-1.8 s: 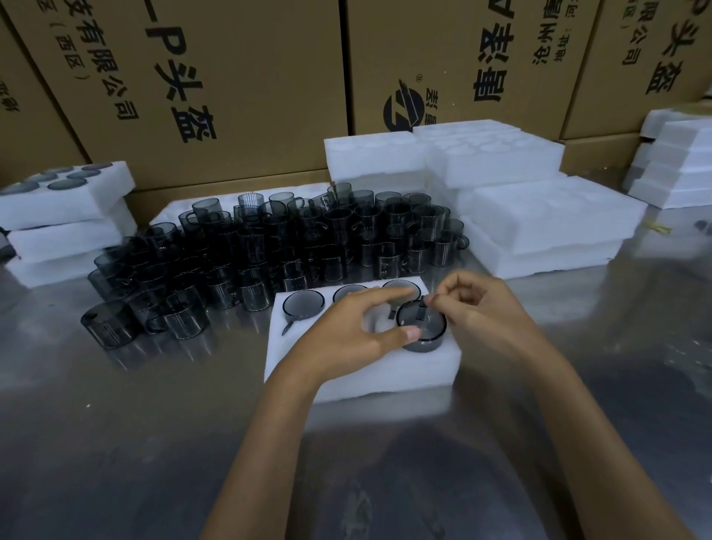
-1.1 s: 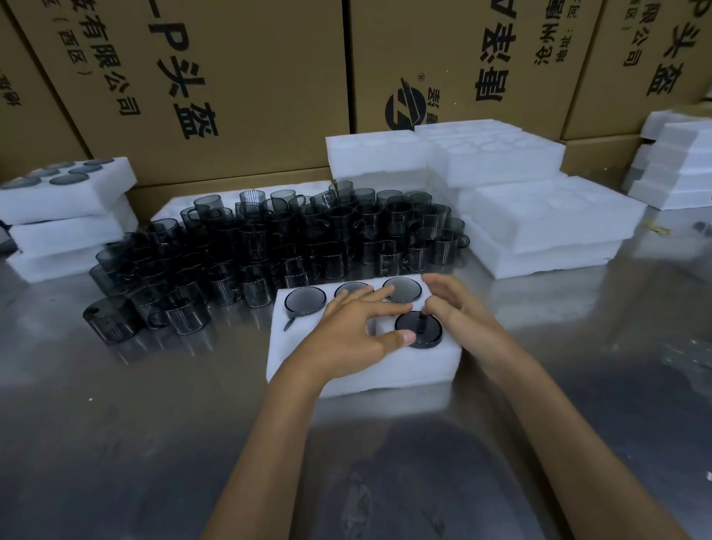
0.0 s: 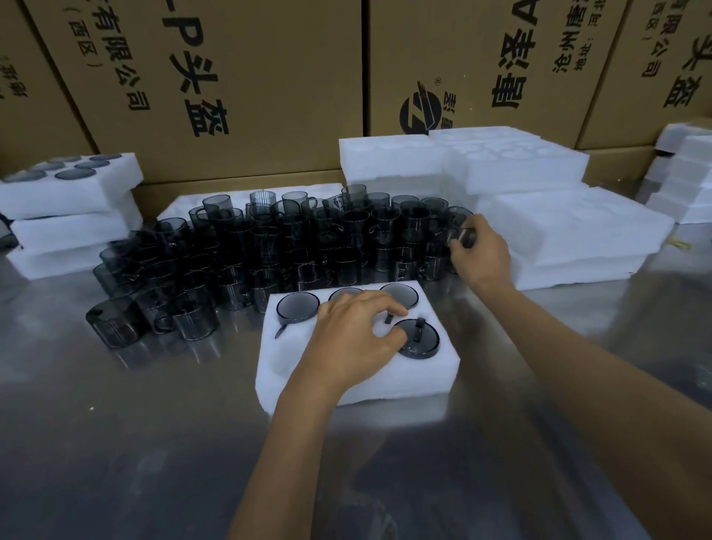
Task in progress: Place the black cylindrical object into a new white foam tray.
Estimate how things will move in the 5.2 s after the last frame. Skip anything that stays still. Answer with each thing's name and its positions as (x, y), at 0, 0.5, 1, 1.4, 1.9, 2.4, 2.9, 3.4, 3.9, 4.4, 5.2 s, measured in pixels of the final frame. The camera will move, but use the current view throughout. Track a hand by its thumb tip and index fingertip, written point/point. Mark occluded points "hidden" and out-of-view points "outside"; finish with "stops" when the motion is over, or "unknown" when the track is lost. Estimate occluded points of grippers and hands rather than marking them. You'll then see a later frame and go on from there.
dark glass cup: (458, 226) (378, 258) (375, 295) (365, 311) (355, 323) (356, 332) (358, 341) stops
dark glass cup: (194, 316) (194, 316) (194, 316) (194, 316) (194, 316) (194, 316) (194, 316) (194, 316) (193, 317) (194, 309) (363, 292)
left hand: (400, 325)/(408, 311) (342, 286)/(357, 241) (346, 311)/(355, 265) (388, 333)/(374, 266) (370, 349)/(356, 297) (362, 358)/(360, 302) (349, 333)/(360, 299) (355, 341)/(360, 311) (197, 330)/(180, 297) (218, 298)/(202, 295) (341, 307)/(343, 266)
right hand: (457, 243)/(461, 235) (381, 288)/(402, 249) (346, 315)/(389, 281) (356, 303)/(361, 288) (382, 298)/(384, 323) (383, 317)/(381, 322) (380, 326)/(366, 315) (376, 338)/(370, 313) (403, 299)/(403, 286) (416, 300)/(408, 284) (355, 319)/(376, 264)

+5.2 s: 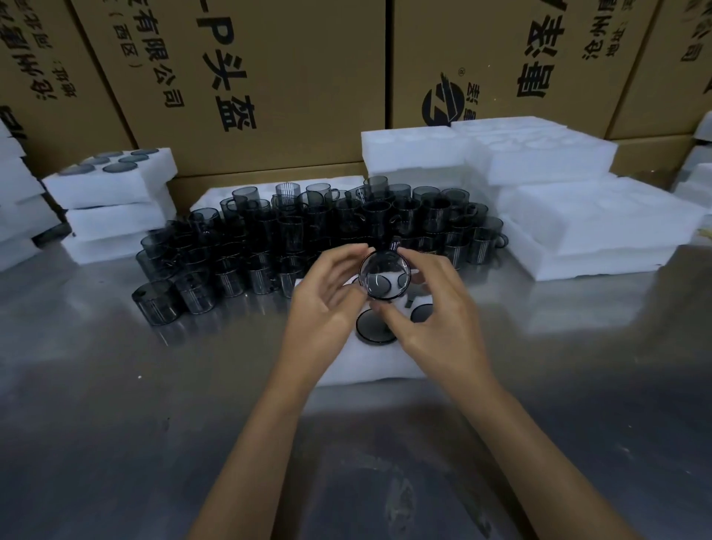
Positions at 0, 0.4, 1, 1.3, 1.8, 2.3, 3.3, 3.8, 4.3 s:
white foam tray: (378, 330) (378, 330) (378, 330) (378, 330) (378, 330) (377, 329) (378, 326) (388, 314) (374, 281)
dark glass cup: (428, 317) (428, 317) (428, 317) (428, 317) (428, 317) (428, 317) (429, 322) (446, 321) (432, 274)
dark glass cup: (378, 326) (378, 326) (378, 326) (378, 326) (378, 326) (378, 326) (380, 325) (391, 320) (372, 283)
dark glass cup: (385, 275) (333, 302) (318, 324) (315, 327) (318, 333) (318, 332) (322, 328) (330, 318) (307, 290)
left hand: (364, 289)/(366, 250) (317, 282)/(329, 263) (314, 304)/(303, 302) (318, 306)/(305, 310) (327, 316)/(315, 317) (326, 308)/(296, 274) (323, 298)/(321, 303) (340, 304)/(322, 263) (310, 281)/(306, 251)
right hand: (377, 301)/(397, 249) (353, 318)/(361, 281) (344, 339)/(342, 308) (337, 343)/(333, 298) (340, 339)/(341, 313) (346, 334)/(344, 326) (439, 293)/(442, 318) (447, 286)/(451, 300) (460, 254)/(423, 260)

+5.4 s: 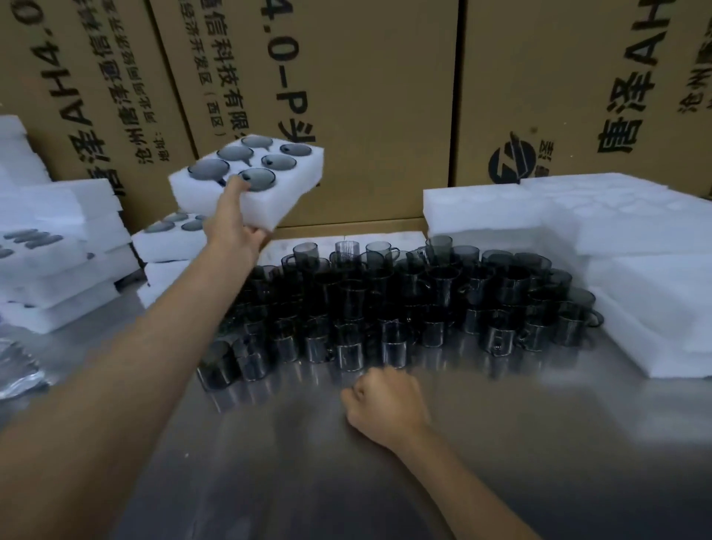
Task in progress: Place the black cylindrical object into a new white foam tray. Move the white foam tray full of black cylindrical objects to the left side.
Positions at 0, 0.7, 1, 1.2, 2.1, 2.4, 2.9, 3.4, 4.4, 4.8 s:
white foam tray: (249, 179) (208, 196) (193, 202) (184, 205) stops
white foam tray: (662, 298) (662, 298) (662, 298) (662, 298) (662, 298) (691, 286) (603, 310) (468, 406) (441, 431) (449, 440)
right hand: (350, 387)/(375, 410) (349, 373)/(376, 393) (350, 374)/(375, 395) (351, 373)/(374, 395) (584, 315)/(587, 285) (662, 329)/(689, 298) (569, 363)/(608, 342) (387, 478)/(421, 460) (448, 395)/(468, 366) (418, 338)/(410, 326)

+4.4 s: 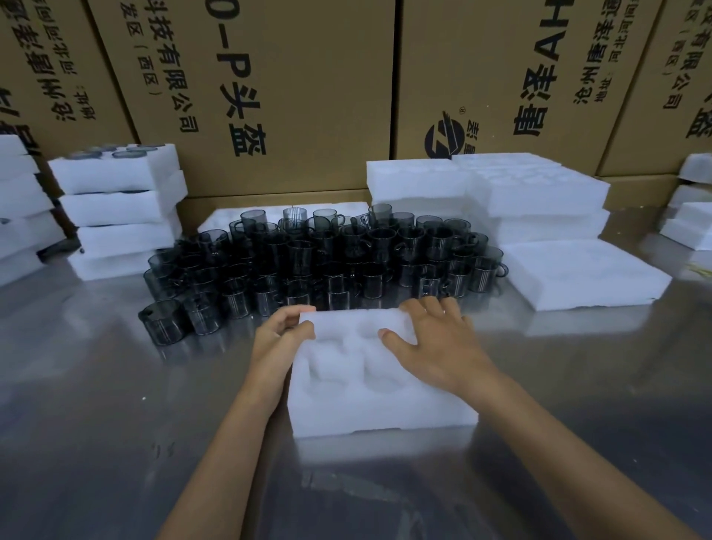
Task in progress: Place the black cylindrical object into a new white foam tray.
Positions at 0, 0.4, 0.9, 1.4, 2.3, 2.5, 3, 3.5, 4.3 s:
dark glass cup: (373, 283) (369, 286) (346, 289) (357, 292) (365, 307) (366, 304) (352, 309) (329, 322) (326, 335)
left hand: (314, 333)/(319, 313) (318, 325)/(317, 306) (314, 328)/(314, 313) (358, 309)/(352, 260) (344, 306)/(343, 303) (351, 314)/(350, 321) (357, 336)/(353, 276) (342, 344)/(331, 300) (321, 335)/(326, 310)
right hand: (383, 328)/(401, 307) (360, 286)/(353, 278) (330, 300)/(347, 299) (355, 320)/(369, 256) (365, 332)/(370, 289) (360, 328)/(373, 294) (359, 333)/(359, 285) (358, 346)/(342, 297) (359, 342)/(334, 323)

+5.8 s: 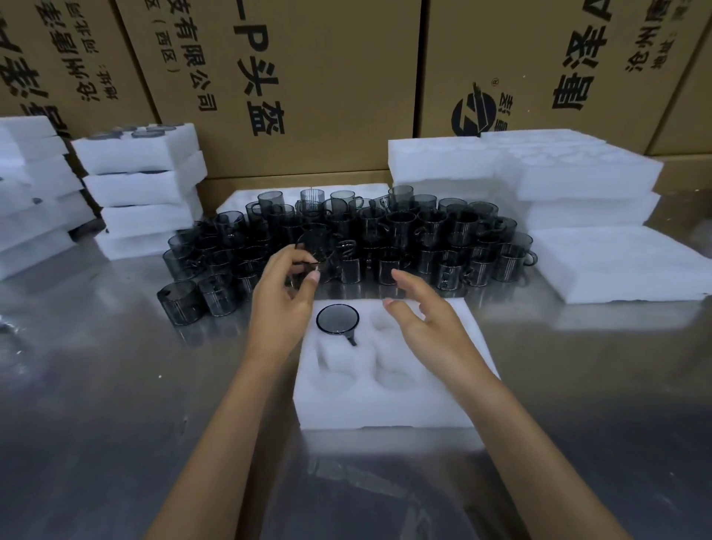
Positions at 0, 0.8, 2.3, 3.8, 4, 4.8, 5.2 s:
dark glass cup: (318, 254) (395, 280) (400, 322) (374, 310) stops
dark glass cup: hidden hidden (451, 271) (450, 274) (455, 277) (470, 257) (418, 273)
left hand: (317, 273)/(320, 262) (378, 310)/(383, 249) (389, 313)/(387, 288) (359, 302)/(366, 287) (358, 303)/(364, 288) (358, 310)/(365, 293) (407, 299)/(407, 239)
right hand: (386, 296)/(388, 265) (404, 290)/(412, 289) (412, 313)/(407, 301) (439, 282)/(455, 262) (434, 286)/(459, 278) (467, 284)/(481, 273) (422, 298)/(429, 257)

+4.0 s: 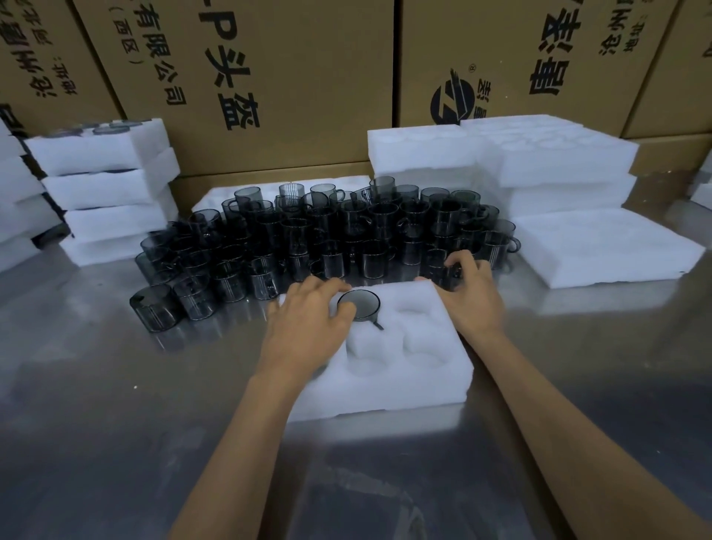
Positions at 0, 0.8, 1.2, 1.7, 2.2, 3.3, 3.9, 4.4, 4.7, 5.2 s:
white foam tray: (373, 353) (373, 353) (373, 353) (373, 353) (373, 353) (373, 353) (373, 353) (367, 356) (363, 340) (360, 336)
dark glass cup: (320, 317) (320, 317) (320, 317) (320, 317) (320, 317) (320, 317) (320, 317) (310, 313) (308, 302) (303, 299)
dark glass cup: (358, 306) (358, 306) (358, 306) (358, 306) (358, 306) (358, 306) (359, 306) (360, 306) (356, 294) (355, 291)
dark glass cup: (441, 267) (453, 246) (402, 265) (419, 282) (414, 297) (414, 306) (413, 309) (410, 304) (404, 291) (402, 287)
dark glass cup: (469, 258) (469, 258) (469, 258) (469, 258) (469, 258) (469, 258) (469, 258) (467, 262) (469, 263) (476, 302)
left hand: (343, 299)/(348, 283) (342, 306)/(349, 288) (391, 293)/(389, 230) (409, 306)/(399, 251) (408, 311)/(394, 264) (402, 308)/(395, 281) (375, 324)/(391, 289) (356, 340)/(380, 295) (358, 326)/(378, 286) (351, 315)/(375, 288)
right hand: (419, 278)/(444, 268) (452, 274)/(466, 262) (407, 291)/(412, 248) (446, 272)/(436, 261) (436, 284)/(432, 290) (429, 296)/(426, 283) (460, 289)/(464, 272) (471, 279)/(467, 280) (462, 266)/(467, 273) (504, 297)/(491, 282)

